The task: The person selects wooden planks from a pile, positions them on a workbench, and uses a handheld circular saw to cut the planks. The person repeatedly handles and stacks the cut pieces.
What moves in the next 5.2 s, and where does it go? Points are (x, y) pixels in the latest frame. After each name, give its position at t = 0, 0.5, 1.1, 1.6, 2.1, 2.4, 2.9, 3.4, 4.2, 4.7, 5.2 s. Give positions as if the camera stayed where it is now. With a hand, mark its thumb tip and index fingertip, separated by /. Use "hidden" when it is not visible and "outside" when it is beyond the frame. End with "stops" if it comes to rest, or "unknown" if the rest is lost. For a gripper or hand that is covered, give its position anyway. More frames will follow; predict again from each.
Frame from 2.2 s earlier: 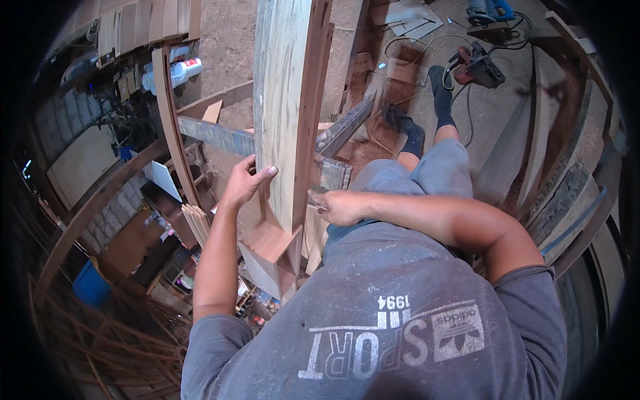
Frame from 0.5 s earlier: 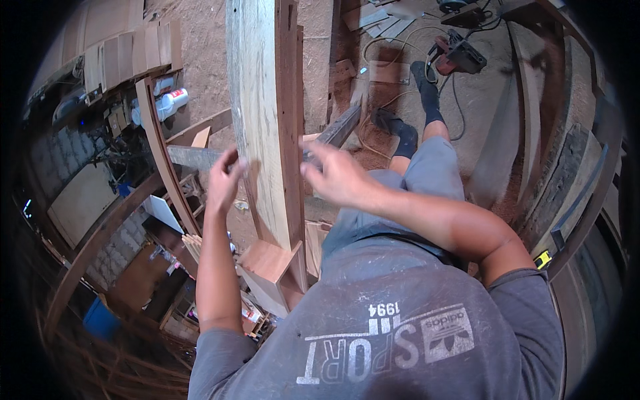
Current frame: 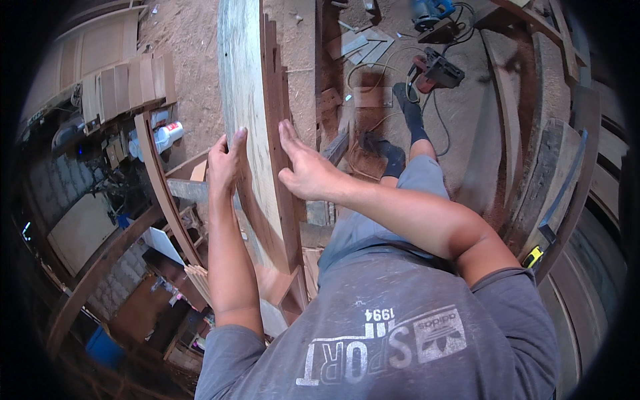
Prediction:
metal try square: (560, 195) (560, 195) (560, 195) (560, 195) (563, 187) (546, 179) (296, 113) (279, 98) (271, 101) stops
black pen: hidden hidden (566, 195) (581, 206) (558, 214) (517, 187) (351, 124) (360, 109) (307, 81) (292, 82) (292, 86)
left hand: (241, 129)/(243, 133) (245, 121)/(212, 108) (264, 111)/(223, 85) (279, 117)/(228, 91) (282, 115)/(228, 89) (320, 136)/(260, 102) (292, 146)/(283, 132) (270, 124)/(264, 131) stops
right hand: (285, 169)/(288, 123) (364, 158)/(360, 134) (561, 210)/(563, 210) (570, 206)/(574, 205) (540, 213)/(553, 211) (533, 202)/(546, 199) (333, 118)/(333, 117) (358, 92)/(337, 103) (283, 83)/(287, 82) (275, 86)/(275, 80) (276, 93)/(277, 85)

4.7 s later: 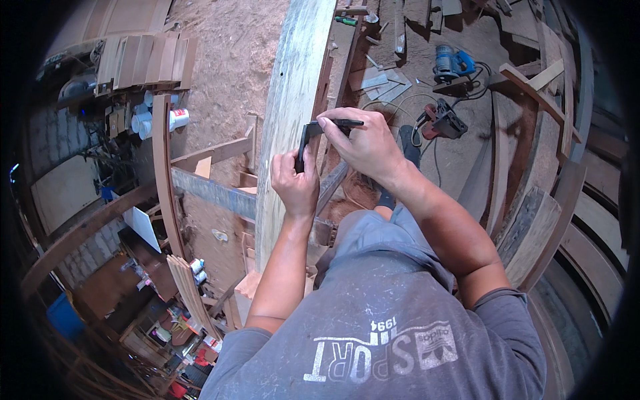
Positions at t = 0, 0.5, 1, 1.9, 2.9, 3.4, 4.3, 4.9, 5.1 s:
metal try square: (309, 130) (309, 132) (382, 174) (543, 235) hidden hidden hidden hidden hidden
black pen: (340, 122) (340, 127) (417, 199) hidden hidden hidden hidden hidden hidden
braced wooden T-square guide: (541, 99) (541, 99) (541, 99) (541, 99) (466, 60) (288, 133) stops
left hand: (307, 150)/(300, 152) (306, 149)/(299, 151) (362, 184)/(358, 183) (311, 138)/(273, 108) (294, 140)/(262, 121) (294, 171)/(257, 155) (275, 170)/(259, 162) stops
right hand: (325, 122)/(325, 116) (327, 129)/(327, 122) (404, 193)/(411, 167) (534, 254)/(537, 259) (512, 111)/(521, 84) (353, 161)/(341, 127) (346, 149)/(342, 129) stops

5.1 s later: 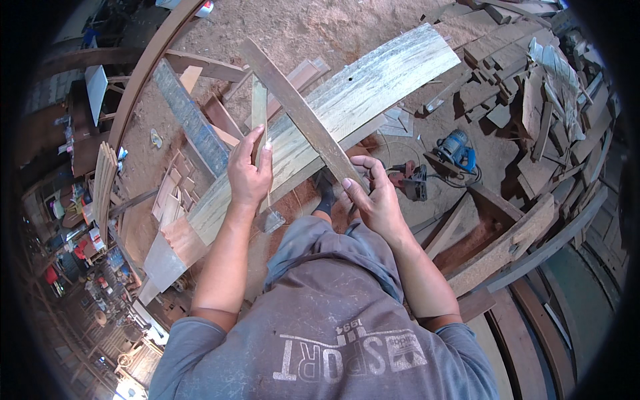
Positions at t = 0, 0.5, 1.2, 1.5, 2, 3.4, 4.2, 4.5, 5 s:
braced wooden T-square guide: (303, 118) (305, 120) (312, 118) (312, 119) (313, 117) (276, 125) (258, 137) (290, 128) (323, 111)
red and grey circular saw: (408, 179) (408, 179) (408, 179) (408, 179) (408, 179) (408, 179) (410, 193) (412, 207) (437, 230)
left hand: (269, 144)/(262, 127) (267, 144)/(262, 129) (270, 144)/(264, 126) (270, 144)/(263, 126) (270, 143)/(256, 127) (245, 140)/(242, 122) (235, 143)/(230, 126) (253, 146)/(247, 131) (277, 140)/(269, 121)
right hand: (347, 180)/(355, 160) (400, 132)/(391, 101) (393, 103)/(351, 59) (393, 104)/(351, 60) (391, 104)/(353, 61) (384, 193)/(390, 193) (400, 178)/(409, 173) (413, 205)/(415, 210) (446, 242)/(454, 218)

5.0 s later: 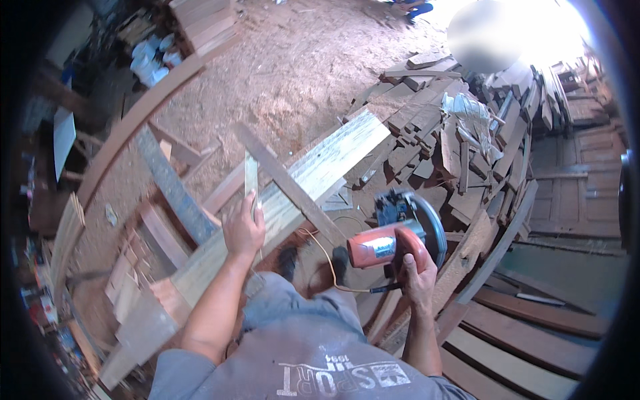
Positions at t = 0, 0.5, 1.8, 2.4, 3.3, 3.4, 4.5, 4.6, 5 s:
braced wooden T-square guide: (290, 185) (284, 179) (275, 168) (275, 169) (269, 162) (269, 161) (282, 190) (280, 194) (237, 215)
red and grey circular saw: (398, 238) (362, 222) (335, 202) (320, 194) (292, 185) (290, 184) (375, 257) (368, 259) (365, 254)
left hand: (258, 208)/(251, 192) (259, 206)/(253, 189) (260, 207)/(253, 192) (260, 208)/(254, 192) (257, 210)/(253, 191) (257, 211)/(253, 191) (250, 207)/(245, 193) (246, 208)/(242, 195) (223, 222)/(216, 207)
right hand: (407, 252)/(406, 238) (373, 237)/(378, 228) (346, 216)/(345, 208) (332, 201)/(331, 192) (305, 169)/(304, 165) (303, 167)/(302, 164) (375, 249)/(375, 255) (367, 251)/(369, 256) (356, 257)/(360, 257)

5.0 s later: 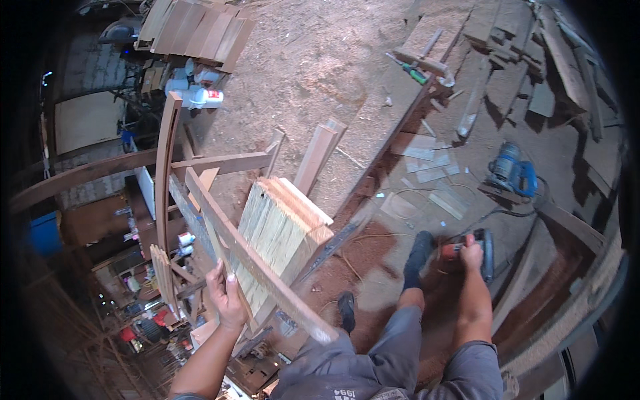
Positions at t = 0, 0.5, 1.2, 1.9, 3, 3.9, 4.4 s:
stack of pale grey-streaked planks: (272, 245) (272, 245) (272, 245) (272, 245) (286, 241) (320, 236) (307, 218)
braced wooden T-square guide: (250, 260) (229, 285) (264, 236) (586, 291) hidden hidden hidden
red and grey circular saw: (470, 253) (465, 230) (472, 245) (472, 245) hidden hidden hidden
left hand: (229, 277)/(221, 261) (223, 285)/(214, 269) (234, 259)/(229, 241) (256, 247)/(235, 230) (279, 335)/(283, 325) (256, 316)/(277, 304) (207, 306)/(224, 296)
right hand: (463, 247)/(470, 245) (462, 216)/(463, 220) (314, 297)/(311, 294) (578, 312)/(565, 308) (304, 167)/(338, 152) (388, 182)/(399, 179) (534, 269)/(509, 135)

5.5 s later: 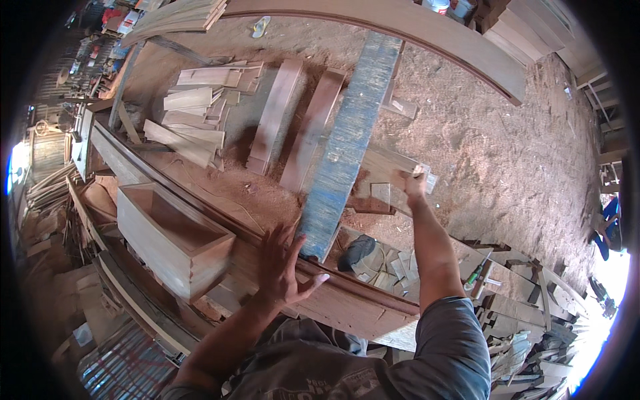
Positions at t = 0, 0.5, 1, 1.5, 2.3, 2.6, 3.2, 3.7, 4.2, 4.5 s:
bundle of light brown planks: (175, 18) (175, 18) (175, 18) (175, 18) (175, 18) (186, 15) (183, 11) (126, 38) (152, 54) (134, 115)
left hand: (324, 274)/(303, 233) (327, 276)/(306, 237) (263, 329)/(274, 312) (202, 239)/(205, 236) (167, 213)/(171, 216) (152, 213)/(156, 218) (151, 210)/(154, 213) (123, 109)/(126, 106) (128, 42)/(140, 36) (92, 97)/(108, 82)
right hand: (401, 172)/(411, 166) (473, 190)/(474, 186) (383, 352)/(368, 349) (168, 264)/(187, 258) (247, 3)/(260, 12) outside/(274, 2) outside (153, 17)/(172, 13) (107, 85)/(126, 70) (87, 179)/(100, 158)

